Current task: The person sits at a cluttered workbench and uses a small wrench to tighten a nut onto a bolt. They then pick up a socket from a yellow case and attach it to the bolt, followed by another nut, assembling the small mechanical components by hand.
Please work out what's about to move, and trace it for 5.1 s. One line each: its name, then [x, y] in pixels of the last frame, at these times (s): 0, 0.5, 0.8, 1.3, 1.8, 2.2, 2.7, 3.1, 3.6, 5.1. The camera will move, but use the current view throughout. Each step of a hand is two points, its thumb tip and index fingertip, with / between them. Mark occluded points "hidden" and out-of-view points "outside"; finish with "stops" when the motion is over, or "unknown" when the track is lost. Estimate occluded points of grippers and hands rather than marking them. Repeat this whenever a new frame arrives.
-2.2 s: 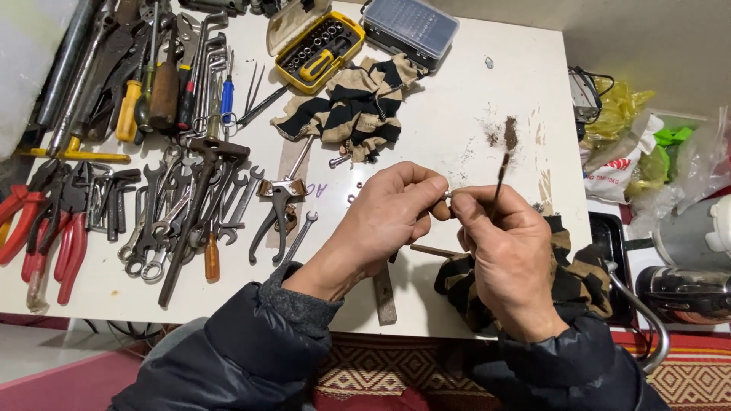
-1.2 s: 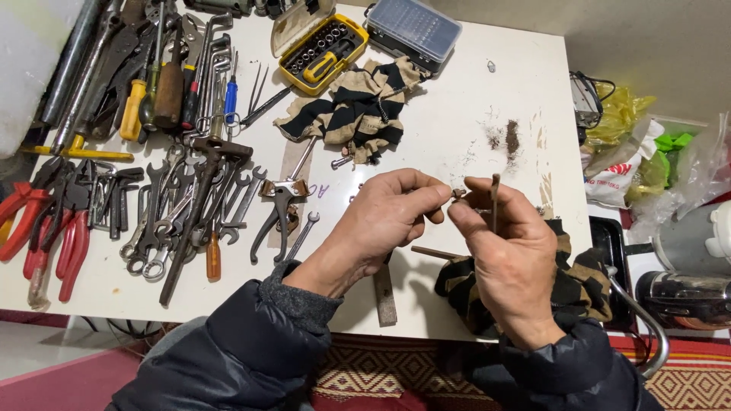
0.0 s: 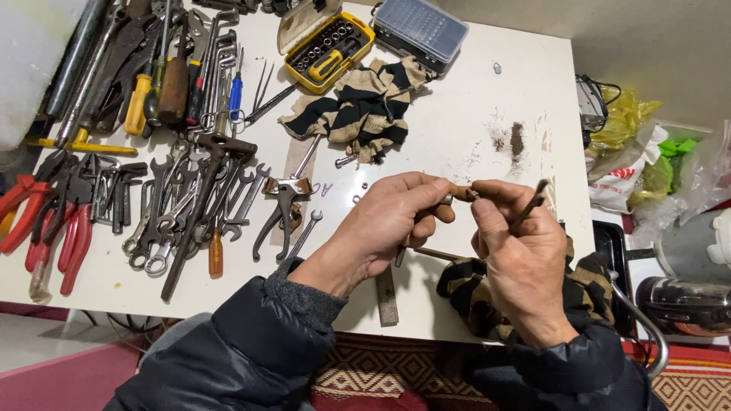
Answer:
small dark open-end wrench: [524, 213] [523, 208] [520, 208] [525, 193] [437, 218] [432, 216] [438, 206] [440, 210] [442, 229] [442, 229]
small rusty bolt with nut: [472, 195] [459, 203] [458, 206] [463, 204] [445, 216] [433, 224] [422, 232] stops
hex key with socket tip: [413, 228] [411, 231] [411, 231] [384, 232] [364, 232] [351, 232] [327, 241] stops
left hand: [446, 181]/[455, 192] [449, 184]/[455, 198] [448, 186]/[455, 200] [396, 180]/[401, 177] [355, 215]/[357, 210] [351, 221]/[349, 217] [338, 224]/[336, 213] [326, 244]/[340, 244] [332, 148]/[320, 132] [322, 94]/[299, 49]
right hand: [481, 203]/[482, 185] [468, 203]/[463, 191] [463, 205]/[469, 187] [477, 200]/[475, 199] [432, 233]/[428, 225] [427, 229]/[424, 221] [435, 220]/[438, 211] [436, 220]/[441, 213] [407, 149]/[411, 137] [343, 40]/[331, 28]

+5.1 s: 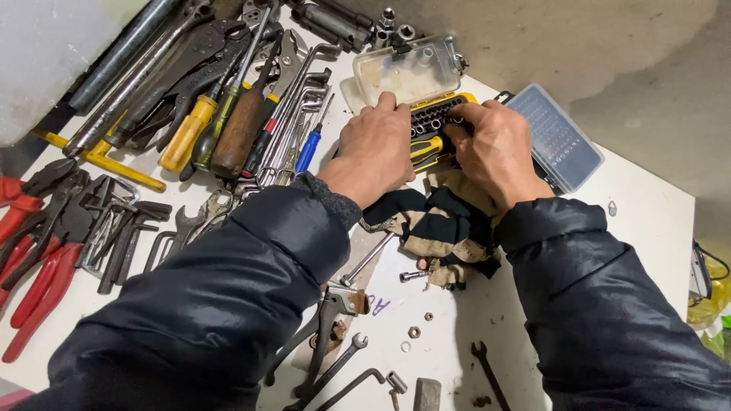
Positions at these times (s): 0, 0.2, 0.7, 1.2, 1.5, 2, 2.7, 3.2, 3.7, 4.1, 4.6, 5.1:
left hand: [409, 179]/[400, 118] [411, 178]/[398, 124] [412, 176]/[398, 140] [412, 177]/[399, 129] [412, 176]/[398, 125] [413, 176]/[398, 126] [412, 177]/[398, 125] [413, 177]/[398, 125] [413, 178]/[397, 128] [413, 178]/[399, 127] [411, 179]/[398, 136] [416, 179]/[398, 140]
right hand: [456, 126]/[447, 108] [453, 135]/[444, 114] [446, 129]/[452, 123] [448, 126]/[455, 124] [450, 131]/[453, 119] [448, 127]/[449, 118] [445, 127]/[448, 124] [447, 126]/[446, 115] stops

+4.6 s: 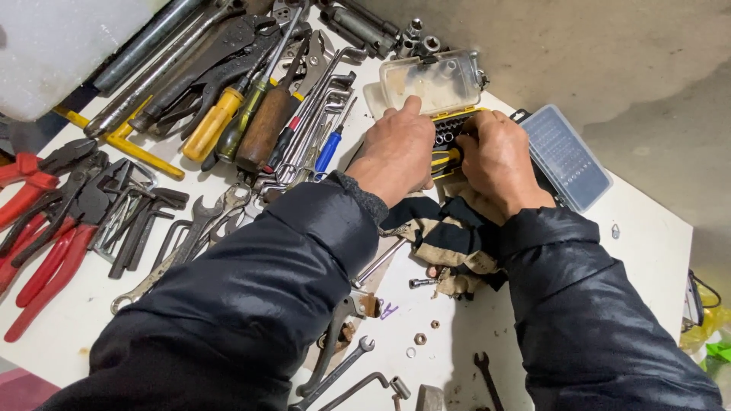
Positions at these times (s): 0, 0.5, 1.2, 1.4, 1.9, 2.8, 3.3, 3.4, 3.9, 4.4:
chrome socket: hidden hidden hidden hidden hidden [584, 373] outside outside outside outside
yellow socket case with clear lid: [447, 142] [447, 143] [449, 145] [448, 144] [447, 143] [451, 163] stops
left hand: [427, 187]/[416, 143] [432, 187]/[416, 147] [433, 189]/[418, 154] [437, 192]/[420, 149] [448, 193]/[426, 130] [496, 248]/[466, 241] [357, 391]/[370, 400] [364, 394]/[363, 410] outside [468, 389]/[478, 400]
right hand: [461, 137]/[468, 129] [463, 138]/[465, 129] [464, 139]/[465, 130] [463, 137]/[463, 128] [462, 140]/[468, 129] [601, 378]/[585, 366] outside outside outside outside

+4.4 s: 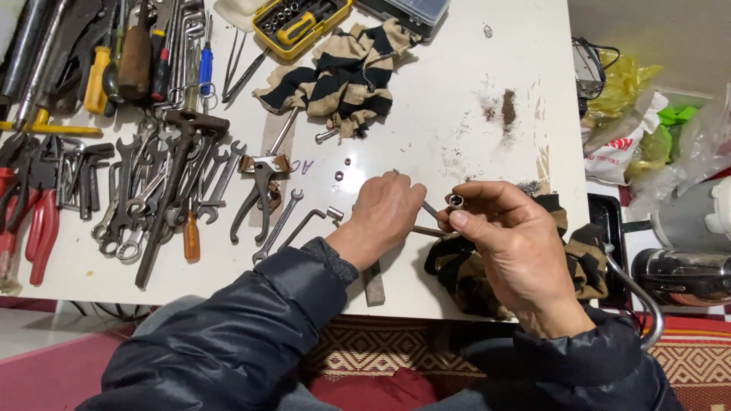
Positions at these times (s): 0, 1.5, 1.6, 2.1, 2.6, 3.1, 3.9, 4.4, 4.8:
small rusty bolt with nut: hidden [428, 201] [428, 202] [429, 202] [426, 202] [428, 200] [418, 198] [349, 163] [314, 134]
chrome socket: [456, 203] [438, 207] [437, 208] [435, 207] [431, 207] [434, 208] [426, 206] [388, 202] [378, 203]
left hand: [396, 201]/[405, 205] [427, 207]/[430, 195] [426, 208]/[431, 195] [428, 208]/[432, 196] [422, 204]/[424, 193] [425, 205]/[430, 197] [415, 203]/[419, 193] [344, 159]/[353, 160] [311, 126]/[322, 129]
right hand: [454, 217]/[458, 192] [439, 216]/[447, 199] [437, 217]/[444, 201] [444, 214]/[445, 196] [436, 215]/[441, 196] [446, 210]/[439, 197] [439, 213]/[436, 198] [396, 207]/[395, 188] [380, 205]/[380, 207]

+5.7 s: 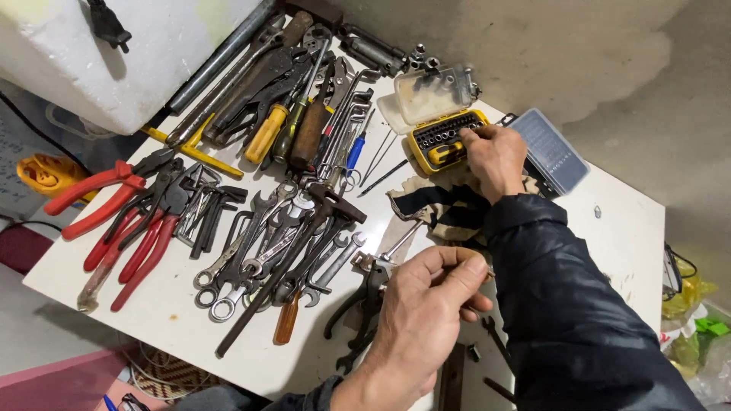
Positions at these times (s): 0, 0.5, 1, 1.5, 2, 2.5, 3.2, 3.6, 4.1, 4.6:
small rusty bolt with nut: [489, 273] [493, 272] [497, 276] [495, 276] [491, 267] [528, 271] [566, 340] [571, 344] [588, 357] [582, 355]
chrome socket: hidden hidden hidden hidden [481, 140] [552, 282] [580, 352] [581, 353] [587, 359] [582, 359]
left hand: [482, 261]/[489, 267] [486, 259]/[491, 268] [489, 263]/[493, 272] [487, 263]/[492, 269] [485, 256]/[492, 259] [520, 271]/[521, 249] [565, 343]/[565, 319] [570, 349]/[569, 324] [581, 363]/[589, 344] [579, 359]/[582, 347]
right hand: [461, 129]/[466, 136] [458, 128]/[459, 131] [449, 134]/[454, 127] [456, 131]/[459, 135] [490, 143]/[495, 141] [551, 301]/[550, 268] [582, 378]/[588, 350] stops

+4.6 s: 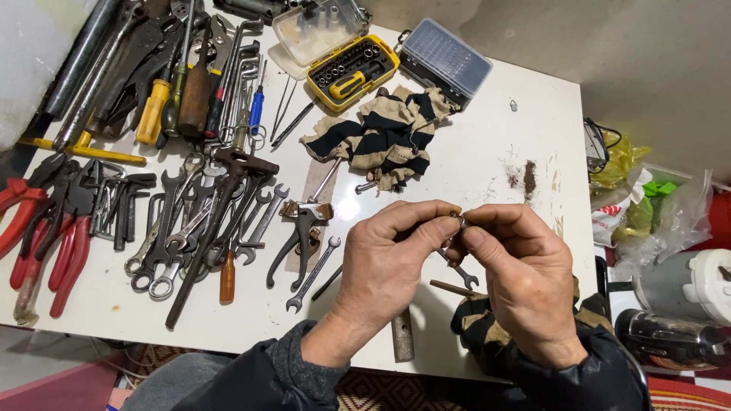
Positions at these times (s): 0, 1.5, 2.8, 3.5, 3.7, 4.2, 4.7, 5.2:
chrome socket: [461, 223] [365, 179] [358, 179] [348, 169] [350, 162] [417, 229] [407, 222] [352, 183]
left hand: [454, 221]/[459, 212] [351, 167]/[357, 163] [345, 166]/[356, 174] [335, 160]/[350, 164] [335, 157]/[354, 156] [408, 219]/[416, 216] [394, 214]/[408, 211] [339, 175]/[345, 175]
right hand: [469, 237]/[468, 218] [423, 211]/[424, 195] [361, 63]/[362, 60] [361, 86]/[356, 87] [388, 175]/[387, 147] [420, 243]/[425, 230] [443, 242]/[436, 222] [439, 296]/[445, 282]

